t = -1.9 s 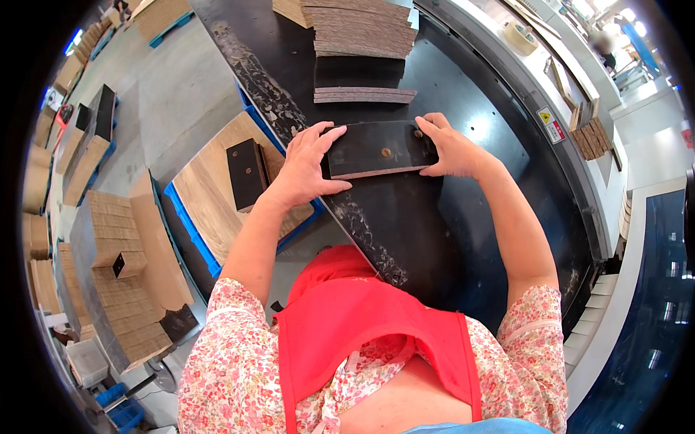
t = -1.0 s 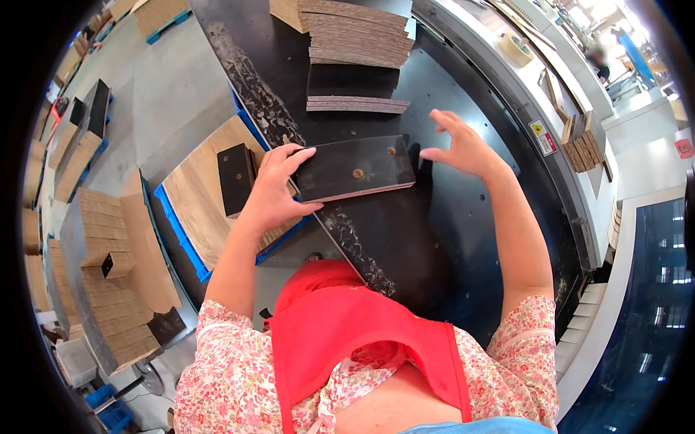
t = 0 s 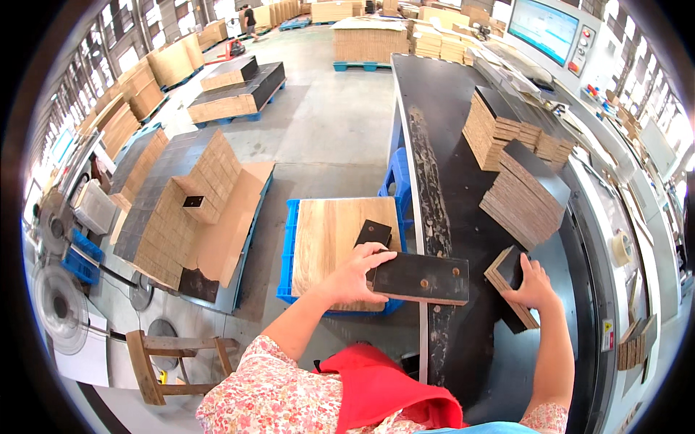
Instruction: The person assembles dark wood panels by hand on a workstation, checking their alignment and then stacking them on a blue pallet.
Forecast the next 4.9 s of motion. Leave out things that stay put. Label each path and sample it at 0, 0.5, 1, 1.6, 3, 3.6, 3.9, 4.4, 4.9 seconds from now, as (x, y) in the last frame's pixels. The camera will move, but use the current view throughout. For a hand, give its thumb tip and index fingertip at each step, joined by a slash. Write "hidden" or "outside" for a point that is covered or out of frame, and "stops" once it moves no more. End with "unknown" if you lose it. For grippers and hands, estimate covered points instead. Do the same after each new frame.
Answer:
stack of dark drilled panels: (420, 279) (478, 246) (498, 251) stops
plain dark wood panel: (516, 284) (521, 395) outside (506, 433) outside outside (534, 430) outside outside
plain dark wood panel: (508, 296) (508, 402) outside stops
left hand: (383, 298)/(395, 253) (443, 263)/(451, 221) (472, 261)/(480, 216) (513, 407)/(536, 391) (498, 401)/(518, 396) (544, 430)/(540, 433) (546, 414)/(535, 424) (547, 411)/(538, 420) (527, 358)/(540, 346)
right hand: (504, 296)/(525, 252) (504, 398)/(545, 375) (528, 433)/outside outside outside outside outside outside outside

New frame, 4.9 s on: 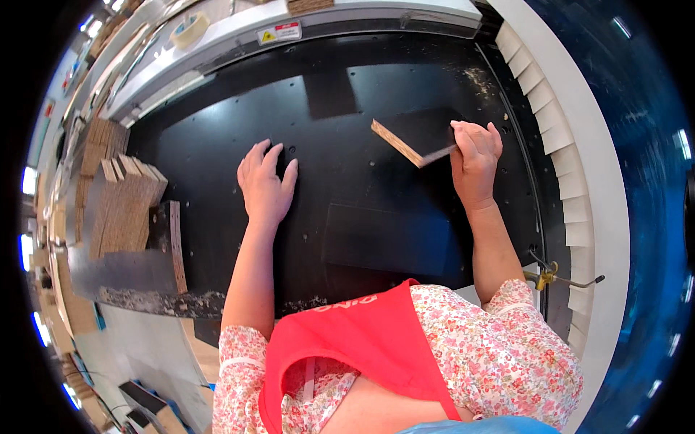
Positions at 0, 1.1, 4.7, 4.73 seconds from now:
plain dark wood panel: (421, 135) (438, 129) stops
right hand: (454, 141)/(451, 128) (450, 141)/(446, 130) (446, 156)/(443, 155) (446, 156)/(444, 155)

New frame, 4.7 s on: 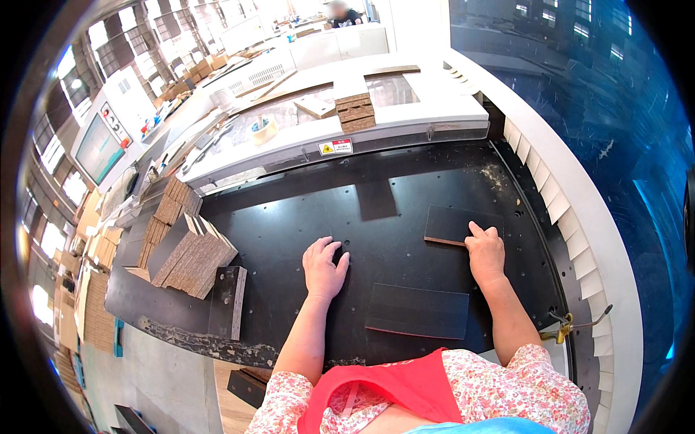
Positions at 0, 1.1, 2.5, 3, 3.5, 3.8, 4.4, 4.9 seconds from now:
plain dark wood panel: (462, 227) (458, 226) (460, 226) (472, 188) (470, 188) (472, 188) (470, 183) (469, 179)
dark panel with drilled holes: hidden hidden (396, 152) (396, 152) (394, 158) (370, 192) (351, 215) (353, 213)
left hand: (345, 256)/(337, 244) (343, 257)/(334, 244) (343, 257)/(335, 245) (364, 207)/(355, 193) (378, 185)/(367, 166) (353, 223)/(346, 209) (333, 248)/(320, 228) (337, 249)/(323, 226)
right hand: (471, 246)/(469, 246) (467, 246)/(470, 242) (466, 245)/(469, 241) (477, 207)/(479, 203) (478, 208)/(480, 204) (473, 207)/(477, 203) (468, 198)/(476, 194) (468, 193)/(475, 189)

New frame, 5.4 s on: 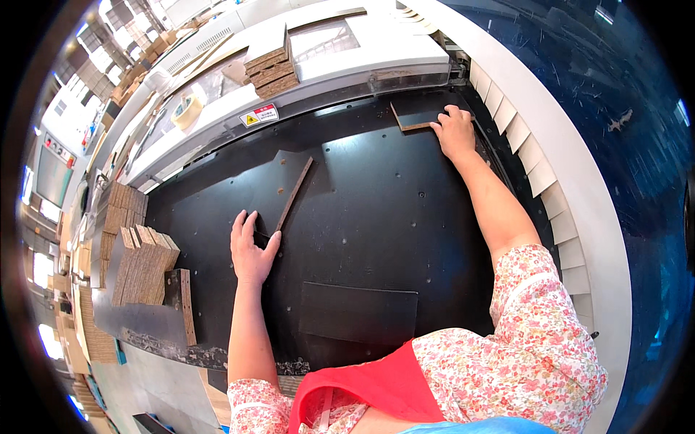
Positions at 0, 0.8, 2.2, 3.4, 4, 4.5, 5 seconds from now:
plain dark wood panel: (426, 112) (439, 89) (428, 89) hidden hidden hidden hidden
dark panel with drilled holes: (282, 192) (280, 192) (281, 213) (456, 74) (428, 96) (423, 117) (408, 147)
left hand: (275, 235)/(252, 213) (275, 237)/(253, 214) (285, 237)/(264, 207) (286, 230)/(274, 213) stops
right hand: (432, 125)/(439, 119) (415, 101)/(448, 97) (303, 218)/(293, 183) (454, 92)/(460, 85) (431, 104)/(441, 99) (429, 126)/(437, 126) (431, 154)/(423, 146)

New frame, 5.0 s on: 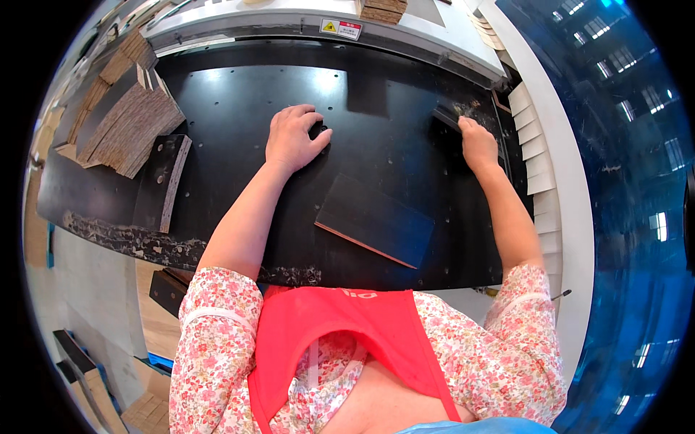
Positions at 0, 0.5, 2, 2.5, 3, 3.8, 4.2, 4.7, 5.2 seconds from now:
plain dark wood panel: (375, 220) (375, 220) (375, 220) (375, 220) (375, 220) (363, 208) (336, 183) (341, 176) (343, 178)
dark panel with drilled holes: (454, 117) (485, 121) (156, 172) (161, 173) (159, 172) stops
brass air blow gun: hidden hidden hidden hidden (517, 289) (520, 285) (429, 249) (451, 257) (476, 340)
left hand: (325, 131)/(318, 117) (324, 131)/(318, 117) (162, 204)/(129, 188) (169, 199)/(137, 182) (221, 181)/(200, 137) (323, 224)/(349, 170) (303, 207)/(313, 148) (306, 202)/(313, 144) (310, 198)/(316, 144)
right hand: (465, 131)/(460, 122) (472, 133)/(469, 121) (405, 130)/(400, 122) (402, 134)/(397, 129) (435, 170)/(433, 160) (510, 276)/(514, 269) (419, 260)/(437, 261) (444, 270)/(458, 273) (473, 350)/(478, 344)

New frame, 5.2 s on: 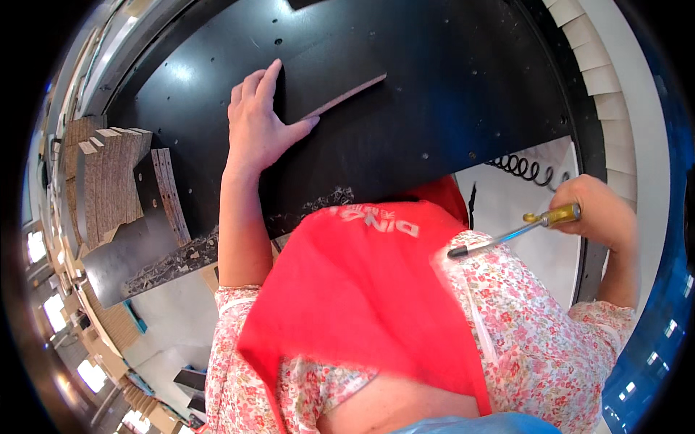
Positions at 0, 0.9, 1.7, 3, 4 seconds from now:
plain dark wood panel: (326, 78) (296, 115) hidden (325, 78) (401, 58)
brass air blow gun: (556, 216) (547, 220) (492, 221) (598, 114) (587, 147)
left hand: (305, 117)/(277, 63) (308, 122)/(276, 64) (304, 114)/(274, 63) (301, 118)/(275, 64) (383, 89)/(359, 34)
right hand: (555, 228)/(558, 220) (568, 224)/(568, 218) (506, 224)/(509, 219) (574, 108)/(574, 114) (473, 119)/(479, 86)

